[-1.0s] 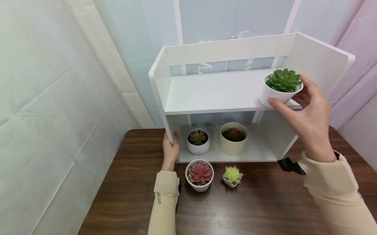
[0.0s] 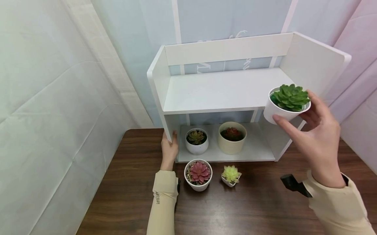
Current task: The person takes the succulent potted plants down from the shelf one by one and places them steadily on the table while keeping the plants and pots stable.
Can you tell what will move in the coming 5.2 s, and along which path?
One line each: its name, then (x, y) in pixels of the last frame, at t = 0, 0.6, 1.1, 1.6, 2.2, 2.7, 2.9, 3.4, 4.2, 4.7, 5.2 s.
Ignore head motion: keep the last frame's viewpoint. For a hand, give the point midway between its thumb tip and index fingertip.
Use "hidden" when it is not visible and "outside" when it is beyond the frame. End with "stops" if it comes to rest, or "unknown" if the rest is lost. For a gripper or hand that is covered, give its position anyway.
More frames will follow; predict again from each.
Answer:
bright green succulent in white pot: (286, 104) (281, 122) (276, 136) (271, 146) (265, 157) (264, 164) (263, 167) (262, 170) stops
right hand: (294, 105) (291, 124) (284, 137) (279, 149) (274, 161) (273, 169) (272, 170) (270, 174) stops

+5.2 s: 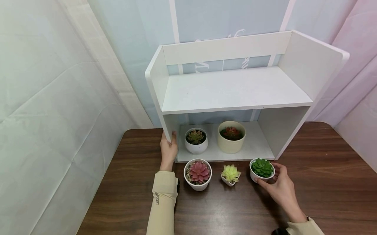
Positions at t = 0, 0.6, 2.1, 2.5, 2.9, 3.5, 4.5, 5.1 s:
right hand: (270, 174) (270, 174) (255, 159) (235, 150) (219, 145) (210, 144) (202, 139) (203, 139)

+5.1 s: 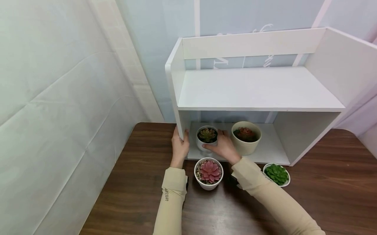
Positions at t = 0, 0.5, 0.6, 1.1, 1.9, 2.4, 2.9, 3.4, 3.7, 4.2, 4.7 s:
pink-tipped green succulent in round white pot: (207, 138) (207, 138) (207, 138) (210, 137) (225, 140) (234, 148) (242, 158) (249, 173) (251, 182) (248, 198) (235, 209)
right hand: (215, 137) (213, 137) (213, 137) (215, 136) (231, 142) (243, 150) (251, 160) (258, 176) (259, 186) (255, 201) (241, 212)

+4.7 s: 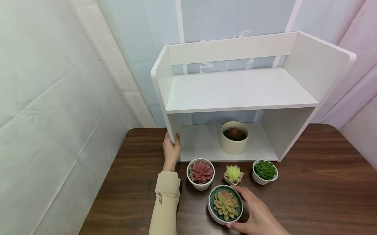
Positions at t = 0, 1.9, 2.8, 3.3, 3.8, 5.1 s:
right hand: (231, 207) (224, 205) (226, 202) (231, 196) (241, 176) (245, 155)

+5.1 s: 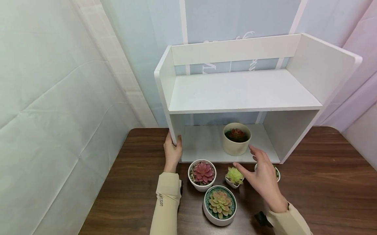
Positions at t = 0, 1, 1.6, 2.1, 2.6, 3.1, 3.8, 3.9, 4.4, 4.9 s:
right hand: (247, 157) (247, 147) (247, 144) (246, 141) (246, 140) (245, 138) (244, 137) (244, 137) (243, 137) (247, 139)

